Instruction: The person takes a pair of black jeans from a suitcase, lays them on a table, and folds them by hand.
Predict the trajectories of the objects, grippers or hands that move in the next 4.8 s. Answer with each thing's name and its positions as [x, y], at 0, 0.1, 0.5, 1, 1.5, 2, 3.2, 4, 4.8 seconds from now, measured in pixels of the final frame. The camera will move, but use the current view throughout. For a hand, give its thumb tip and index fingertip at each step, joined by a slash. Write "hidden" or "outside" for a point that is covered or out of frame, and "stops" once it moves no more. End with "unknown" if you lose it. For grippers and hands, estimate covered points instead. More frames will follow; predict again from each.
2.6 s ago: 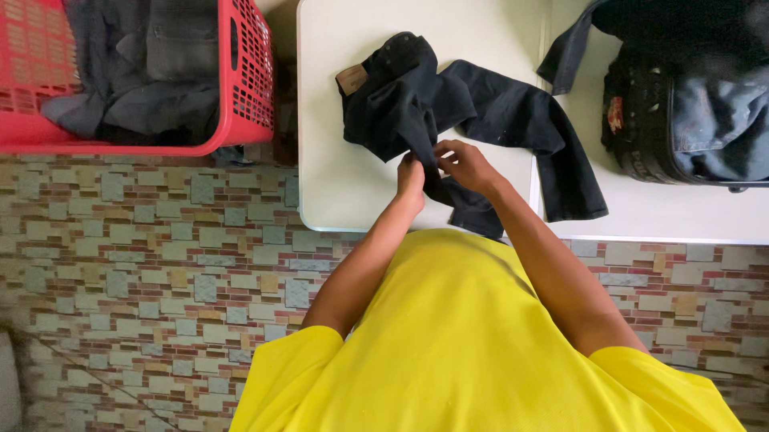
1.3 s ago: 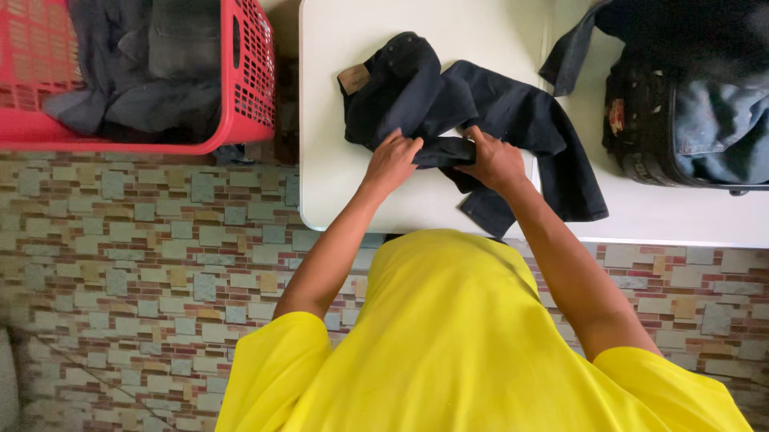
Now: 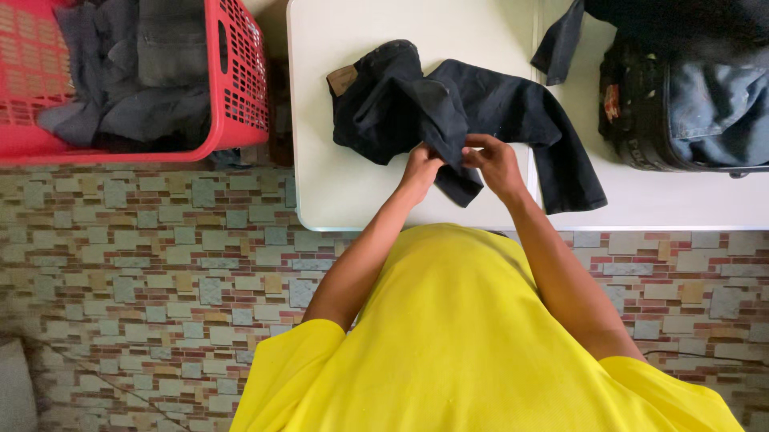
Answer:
black jeans: [442, 110] [442, 114] [440, 114] [449, 115] [449, 117] [444, 112] [431, 116] [428, 113] [416, 119]
left hand: [450, 155]/[451, 144] [448, 156]/[449, 148] [441, 165]/[449, 157] [422, 140]/[424, 142] [427, 116]/[425, 119] [425, 131]/[427, 132] [430, 156]/[418, 164] [486, 143]/[468, 139] [451, 134]/[457, 139]
right hand: [466, 149]/[464, 140] [458, 154]/[460, 139] [457, 154]/[467, 146] [488, 133]/[489, 135] [474, 140]/[468, 154] [465, 143]/[472, 138] [488, 133]/[504, 114] [493, 117]/[485, 116] [462, 132]/[459, 133]

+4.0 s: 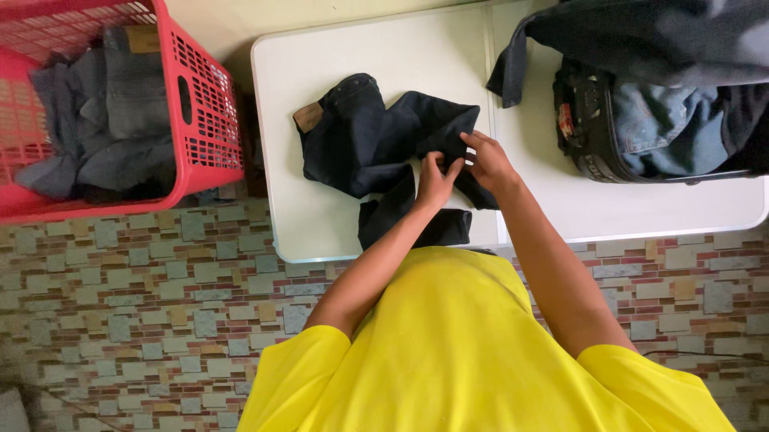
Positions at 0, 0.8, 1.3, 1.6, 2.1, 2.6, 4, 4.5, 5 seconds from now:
black jeans: [402, 134] [390, 142] [394, 139] [391, 141] [395, 145] [395, 143] [393, 142] [409, 155] [403, 143]
left hand: [462, 160]/[445, 156] [426, 155]/[433, 158] [410, 166]/[404, 151] [413, 152]/[417, 154] [406, 164]/[403, 162] [413, 155]/[411, 154] [429, 152]/[417, 166] [404, 174]/[406, 167] [395, 120]/[397, 110]
right hand: [465, 135]/[458, 134] [435, 153]/[433, 153] [457, 150]/[449, 147] [439, 161]/[432, 157] [465, 152]/[463, 146] [450, 152]/[449, 151] [433, 149]/[432, 151] [444, 134]/[434, 161] [412, 124]/[406, 104]

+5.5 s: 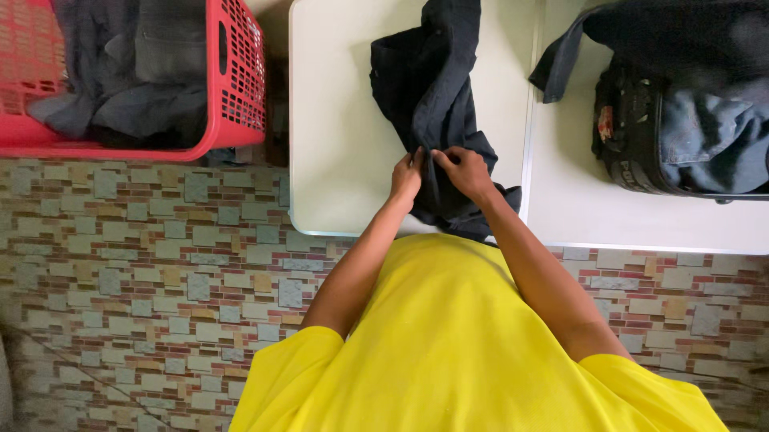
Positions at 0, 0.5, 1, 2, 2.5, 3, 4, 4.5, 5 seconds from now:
black jeans: [441, 120] [441, 129] [447, 128] [458, 152] [449, 140] [451, 174] [458, 168] stops
left hand: [420, 150]/[424, 157] [413, 149]/[424, 155] [429, 146]/[431, 142] [434, 148]/[402, 129] [417, 149]/[413, 158] [418, 148]/[410, 135] [406, 134]/[395, 133] [400, 160]/[383, 150] [405, 155]/[394, 147]
right hand: [437, 158]/[443, 154] [475, 146]/[466, 148] [480, 145]/[488, 126] [464, 162]/[489, 138] [475, 137]/[498, 127] [443, 151]/[442, 122] [452, 138]/[459, 133] [470, 129]/[473, 96] [457, 135]/[484, 90]

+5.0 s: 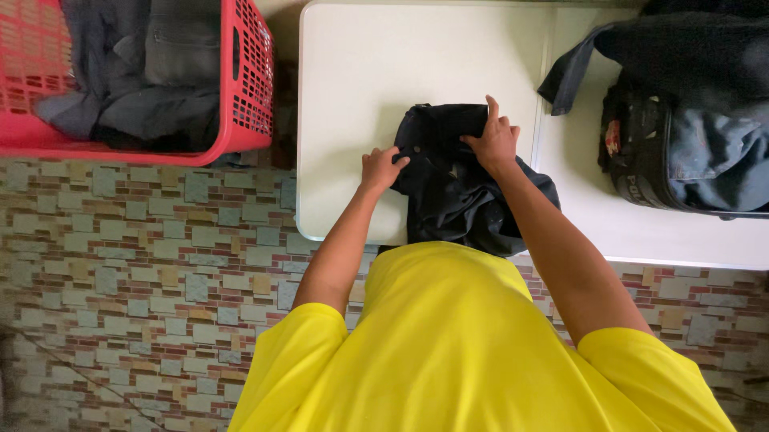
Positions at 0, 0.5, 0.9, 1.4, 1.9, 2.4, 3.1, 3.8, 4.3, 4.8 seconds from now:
black jeans: [461, 178] [445, 152] [444, 152] [443, 106] [460, 103] [462, 98] [460, 99] [454, 100] [457, 108] [452, 102]
left hand: [409, 159]/[399, 151] [377, 136]/[342, 133] [425, 174]/[420, 168] [431, 196]/[415, 178] [434, 179]/[430, 177] [448, 187]/[442, 183] [422, 130]/[408, 133] [405, 131]/[409, 145] [391, 110]/[404, 121] [442, 133]/[446, 127]
right hand: [462, 141]/[490, 97] [466, 141]/[488, 110] [485, 184]/[498, 158] [481, 170]/[475, 168] [576, 138]/[584, 107] [464, 183]/[465, 174] [440, 151]/[448, 131] [490, 200]/[491, 184] [464, 151]/[455, 157] [457, 148]/[467, 138]

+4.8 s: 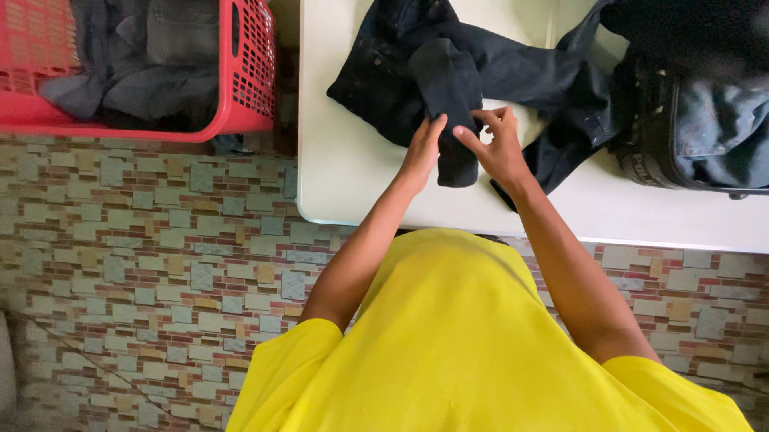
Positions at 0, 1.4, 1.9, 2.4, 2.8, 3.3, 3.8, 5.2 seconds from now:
left hand: [444, 115]/[449, 109] [429, 147]/[417, 116] [414, 164]/[409, 157] [355, 121]/[349, 112] [398, 152]/[396, 153] [412, 147]/[419, 148] [424, 139]/[424, 131] [433, 153]/[435, 150]
right hand: [459, 130]/[470, 119] [519, 172]/[527, 157] [445, 160]/[462, 149] [460, 163]/[453, 155] [446, 146]/[444, 150] [450, 122]/[448, 127] [453, 108]/[454, 118] [458, 124]/[457, 109]

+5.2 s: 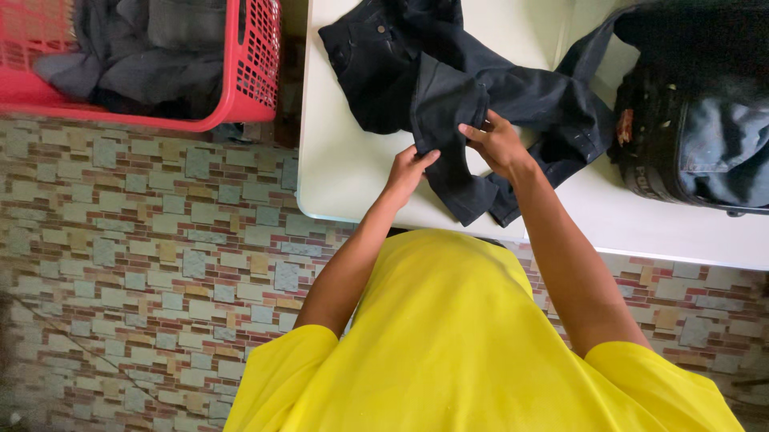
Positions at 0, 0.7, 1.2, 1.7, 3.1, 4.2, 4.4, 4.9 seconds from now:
left hand: [436, 155]/[438, 152] [448, 150]/[447, 141] [439, 142]/[436, 129] [447, 158]/[443, 151] [442, 156]/[431, 152] [435, 162]/[434, 161] [459, 187]/[454, 189] [414, 139]/[414, 134]
right hand: [463, 127]/[463, 112] [473, 119]/[469, 118] [482, 119]/[471, 117] [469, 130]/[472, 128] [460, 170]/[463, 158] [465, 179]/[461, 167] [473, 148]/[482, 145] [489, 180]/[500, 171]

